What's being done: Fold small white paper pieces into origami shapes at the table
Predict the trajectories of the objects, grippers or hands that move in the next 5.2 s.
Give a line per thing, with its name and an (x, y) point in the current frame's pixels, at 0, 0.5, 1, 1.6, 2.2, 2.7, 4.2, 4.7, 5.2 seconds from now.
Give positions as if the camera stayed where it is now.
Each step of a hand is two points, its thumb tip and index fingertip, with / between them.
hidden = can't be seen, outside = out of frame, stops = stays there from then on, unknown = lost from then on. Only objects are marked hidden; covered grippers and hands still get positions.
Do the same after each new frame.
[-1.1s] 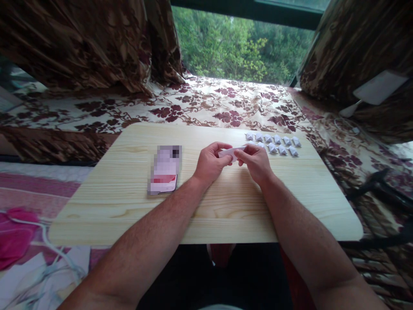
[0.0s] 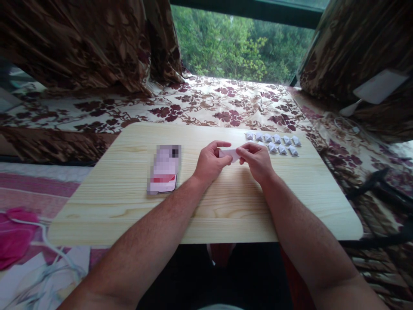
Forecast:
small white origami paper: (230, 155) (227, 150) (228, 151) (231, 158) (234, 162) (237, 164) (227, 156) stops
left hand: (232, 158)/(231, 146) (227, 152)/(223, 140) (227, 153)/(223, 140) (232, 161)/(230, 146) (236, 164)/(235, 148) (236, 168)/(237, 151) (230, 160)/(230, 151) (228, 156)/(225, 150) (228, 155)/(225, 150)
right hand: (237, 149)/(238, 154) (236, 149)/(237, 156) (237, 148)/(237, 159) (234, 152)/(236, 158) (233, 155)/(235, 160) (234, 157)/(236, 159) (234, 155)/(235, 163) (233, 153)/(234, 166) (236, 151)/(234, 164)

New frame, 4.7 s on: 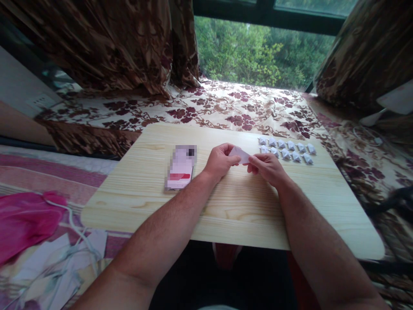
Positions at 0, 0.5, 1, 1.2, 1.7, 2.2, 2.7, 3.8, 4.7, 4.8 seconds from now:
small white origami paper: (241, 156) (242, 156) (240, 161) stops
left hand: (242, 159)/(240, 153) (243, 158)/(240, 153) (247, 155)/(242, 157) (246, 156)/(240, 158) (243, 154)/(239, 158) (244, 150)/(241, 159) (246, 156)/(241, 158) stops
right hand: (248, 157)/(248, 169) (251, 154)/(248, 167) (245, 159)/(246, 171) (244, 160)/(246, 173) (244, 160)/(246, 173) (244, 161)/(246, 173) (244, 161)/(246, 172) (244, 162)/(246, 177) (249, 168)/(248, 164) (249, 171)/(248, 165)

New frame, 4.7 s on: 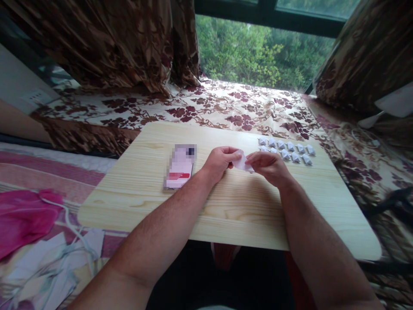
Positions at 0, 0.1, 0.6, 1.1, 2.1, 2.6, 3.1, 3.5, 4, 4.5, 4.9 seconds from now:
right hand: (250, 168)/(248, 164) (249, 171)/(248, 166) (248, 160)/(249, 162) (249, 161)/(252, 163) (248, 159)/(252, 163) (248, 159)/(251, 164) (246, 160)/(251, 164) (244, 160)/(248, 157) (245, 157)/(249, 162) stops

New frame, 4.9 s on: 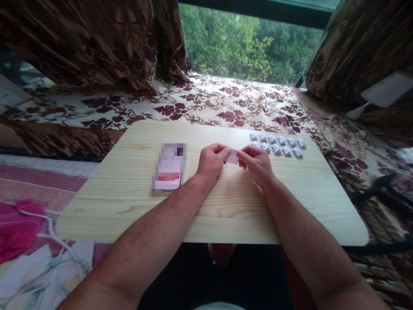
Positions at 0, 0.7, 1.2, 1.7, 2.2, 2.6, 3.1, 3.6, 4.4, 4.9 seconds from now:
right hand: (237, 152)/(239, 159) (234, 155)/(237, 163) (233, 156)/(236, 165) (232, 158)/(235, 166) (232, 158)/(233, 165) (233, 157)/(233, 165) (235, 155)/(237, 167) (236, 153)/(238, 169) (233, 154)/(236, 171) (233, 155)/(237, 172)

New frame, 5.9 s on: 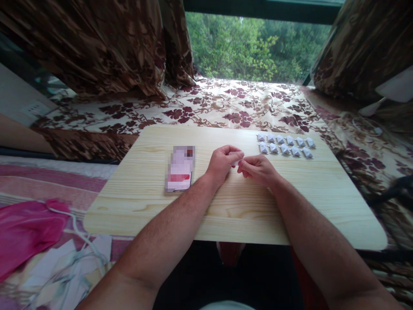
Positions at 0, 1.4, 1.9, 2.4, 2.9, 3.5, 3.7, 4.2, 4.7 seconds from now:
right hand: (238, 162)/(239, 174) (241, 157)/(242, 172) (245, 154)/(249, 172) (241, 157)/(242, 170) (238, 161)/(241, 173) (238, 162)/(240, 174) (242, 156)/(243, 168) (241, 156)/(241, 168) (244, 154)/(246, 171)

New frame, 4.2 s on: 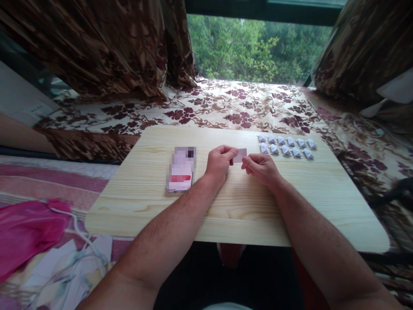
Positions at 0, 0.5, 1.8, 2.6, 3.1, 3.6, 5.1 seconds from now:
left hand: (239, 150)/(236, 153) (243, 152)/(238, 157) (241, 149)/(239, 152) (241, 155)/(240, 146) (239, 156)/(241, 147) (240, 154)/(239, 149) (243, 153)/(239, 157)
right hand: (242, 157)/(242, 169) (245, 155)/(247, 172) (242, 157)/(244, 168) (241, 163)/(248, 153) (243, 160)/(248, 151) (243, 161)/(248, 150) (243, 158)/(246, 154)

